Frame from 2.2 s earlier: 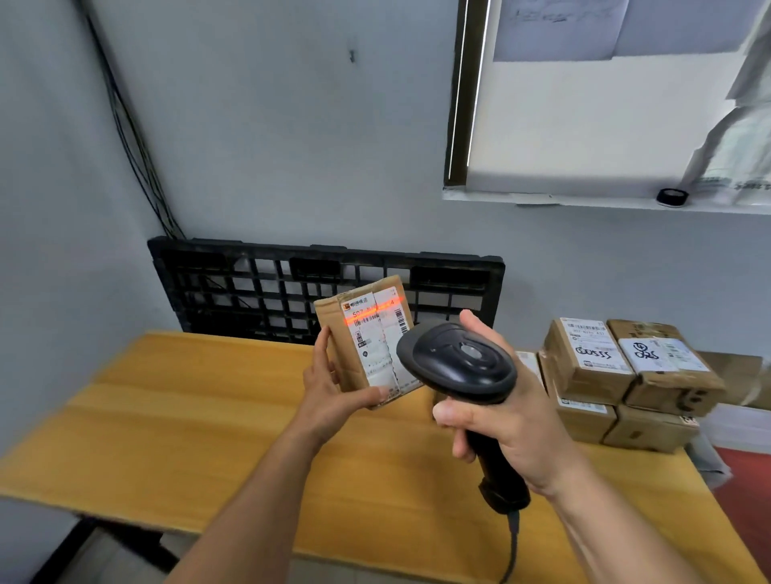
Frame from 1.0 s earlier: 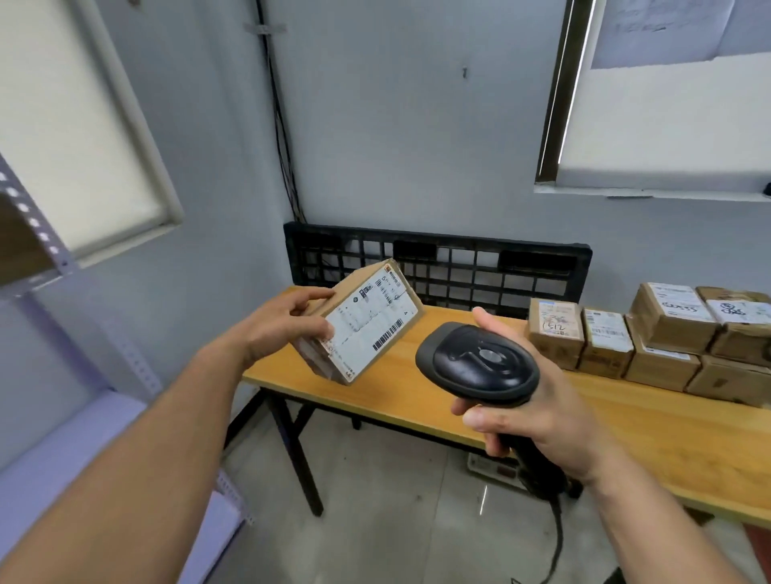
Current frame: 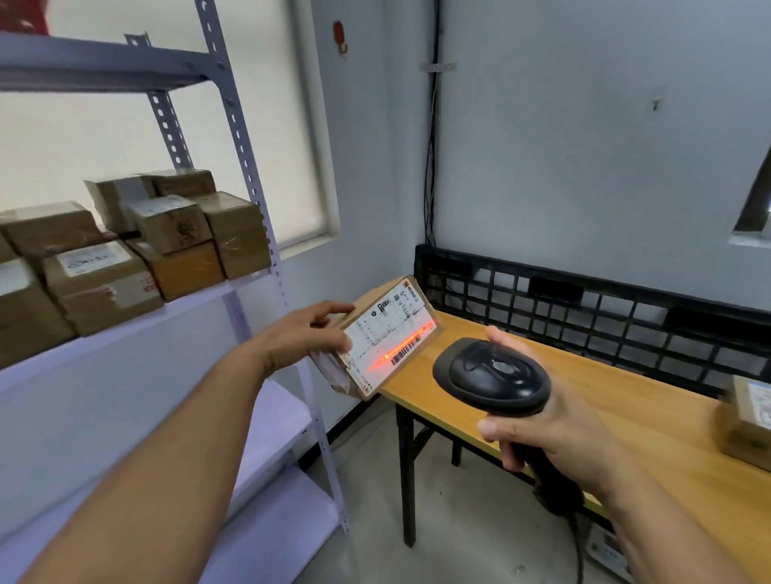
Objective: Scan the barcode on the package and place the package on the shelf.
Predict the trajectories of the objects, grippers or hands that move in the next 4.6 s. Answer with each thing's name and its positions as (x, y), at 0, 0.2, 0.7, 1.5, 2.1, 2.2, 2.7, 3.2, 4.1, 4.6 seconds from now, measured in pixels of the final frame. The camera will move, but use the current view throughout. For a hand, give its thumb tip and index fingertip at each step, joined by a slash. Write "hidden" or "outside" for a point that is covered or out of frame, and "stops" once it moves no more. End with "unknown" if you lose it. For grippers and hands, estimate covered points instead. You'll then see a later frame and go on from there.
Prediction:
black handheld barcode scanner: (498, 385) (459, 375) (349, 327) (272, 287) (277, 294) (300, 305) (510, 378) outside outside outside
cardboard box with white label and diamond sticker: (376, 336) (348, 330) (158, 223) (111, 214) (95, 214) (105, 218) stops
cardboard box with blue sticker marked 1512: (747, 419) (747, 419) (747, 419) (747, 419) (747, 419) (747, 419) (747, 419) (747, 419) (747, 419) (769, 417)
left hand: (349, 344)/(355, 310) (314, 339)/(323, 304) (117, 247)/(125, 233) (91, 180)/(61, 213) (122, 225)/(28, 183) (149, 246)/(65, 211) (415, 375)/(383, 334) (729, 430)/(675, 373) (766, 381)/(735, 355) (765, 397)/(742, 397)
right hand: (474, 439)/(481, 329) (434, 430)/(444, 318) (322, 385)/(338, 276) (247, 330)/(270, 251) (248, 336)/(279, 256) (273, 347)/(303, 265) (477, 429)/(501, 326) outside outside outside

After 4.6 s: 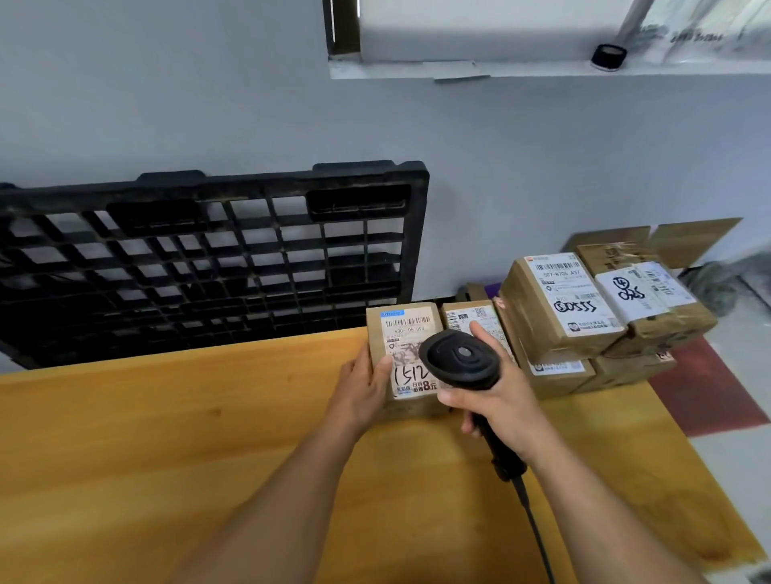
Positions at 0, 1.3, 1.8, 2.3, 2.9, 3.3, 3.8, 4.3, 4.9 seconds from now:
black handheld barcode scanner: (464, 367) outside hidden hidden hidden hidden hidden hidden hidden
cardboard box with blue sticker marked 1512: (407, 356) outside outside hidden hidden hidden hidden hidden hidden
left hand: (397, 350)/(382, 336) outside/(242, 518) outside unknown
right hand: (438, 403)/(466, 322) outside unknown

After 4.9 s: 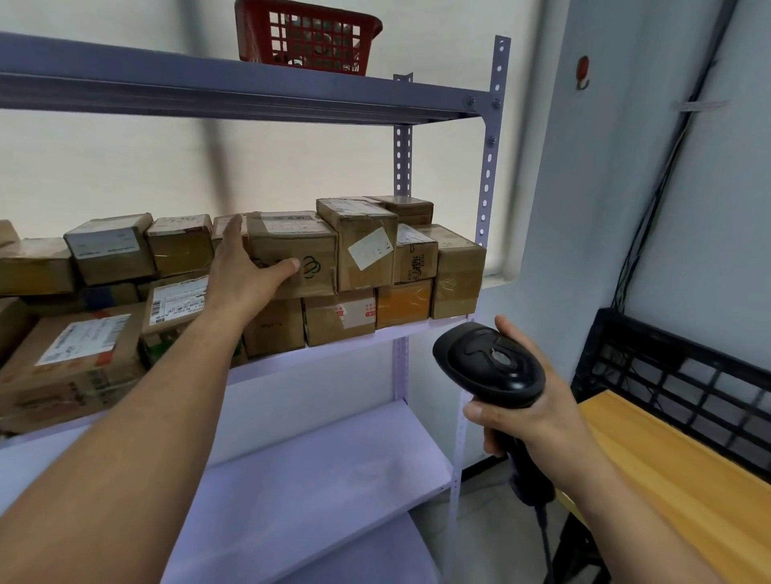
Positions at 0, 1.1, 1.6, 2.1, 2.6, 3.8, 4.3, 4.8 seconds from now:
black handheld barcode scanner: (493, 374) outside hidden hidden hidden hidden hidden hidden
left hand: (295, 257)/(237, 213) outside outside outside outside outside outside outside
right hand: (464, 419)/(492, 318) outside unknown

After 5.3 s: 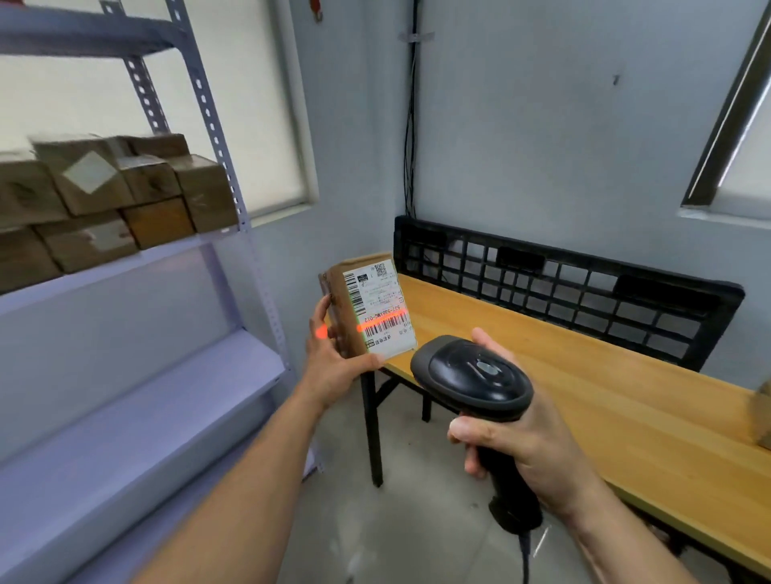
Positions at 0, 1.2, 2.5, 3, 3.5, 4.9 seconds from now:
black handheld barcode scanner: (477, 388) (159, 353) (3, 290) (27, 288) (142, 305) outside
small cardboard box with green-edged label: (369, 308) outside outside outside outside hidden
left hand: (380, 366)/(330, 295) (24, 366)/outside outside outside (90, 297)/(50, 265) (757, 365)/(725, 318)
right hand: (437, 446)/(465, 329) (118, 429)/(135, 295) outside (7, 333)/(24, 239) (103, 357)/(144, 257) outside

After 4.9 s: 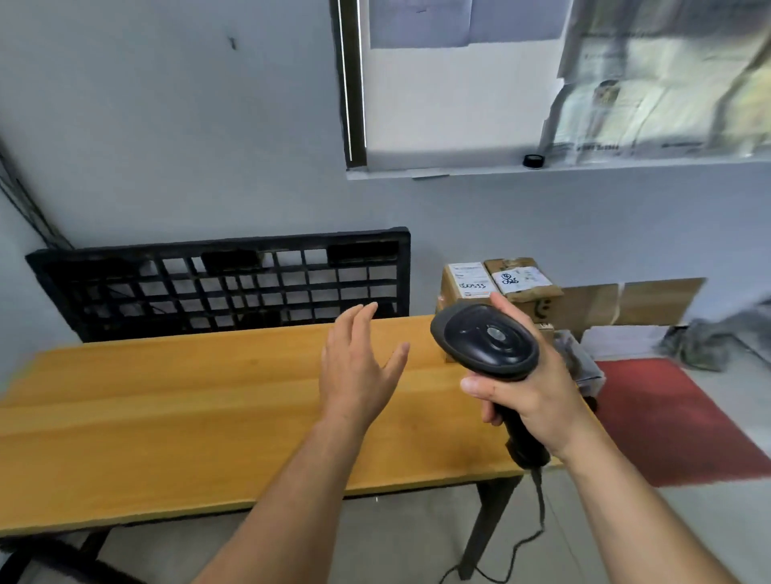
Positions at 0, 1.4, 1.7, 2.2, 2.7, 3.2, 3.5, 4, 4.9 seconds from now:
black handheld barcode scanner: (489, 349) (515, 287) (508, 289) (442, 292) (405, 313) (435, 327) (392, 371) outside hidden
cardboard box marked 0555: (467, 283) (480, 270) (457, 276) (350, 302) (311, 319) (305, 341) (235, 399) outside hidden
left hand: (404, 337)/(371, 298) (466, 289)/(452, 279) (451, 313)/(408, 278) (365, 349)/(307, 299) (331, 363)/(266, 315) (337, 387)/(254, 342) (278, 448)/(169, 421) outside unknown
right hand: (457, 386)/(490, 292) (504, 307)/(507, 265) (496, 314)/(496, 261) (430, 327)/(424, 250) (394, 357)/(388, 269) (429, 377)/(410, 275) (384, 449)/(358, 313) outside unknown

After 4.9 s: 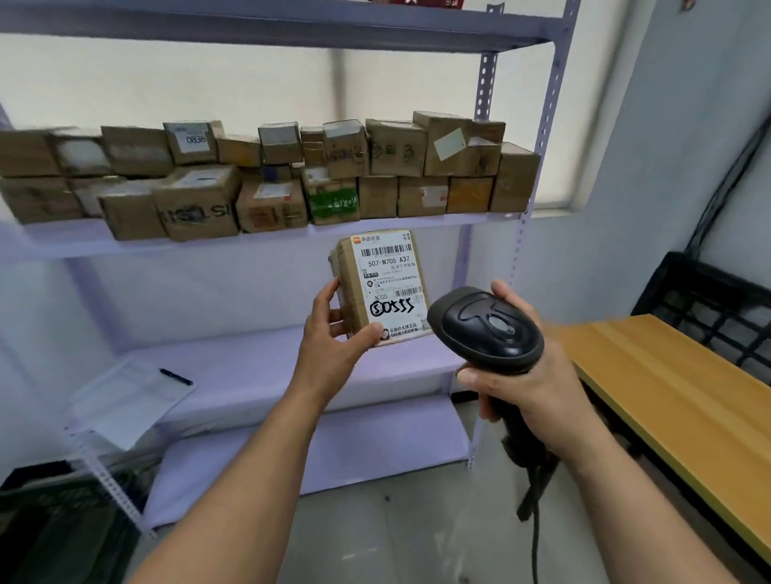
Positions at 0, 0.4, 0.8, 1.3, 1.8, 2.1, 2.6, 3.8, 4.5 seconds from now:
black handheld barcode scanner: (490, 340) (415, 246) (373, 214) (344, 200) (342, 213) (362, 231) (457, 299) hidden hidden
cardboard box marked 0555: (382, 287) (325, 199) (286, 152) (289, 176) (289, 171) (286, 174) (286, 174) hidden hidden
left hand: (378, 323)/(344, 274) (315, 221)/(285, 185) (279, 161)/(245, 138) (275, 159)/(249, 139) (284, 173)/(246, 129) (306, 193)/(289, 166) (418, 296)/(409, 259) outside outside
right hand: (445, 383)/(481, 280) (393, 279)/(414, 203) (355, 243)/(373, 177) (329, 229)/(347, 166) (325, 239)/(347, 181) (345, 257)/(369, 197) (423, 324)/(476, 262) unknown

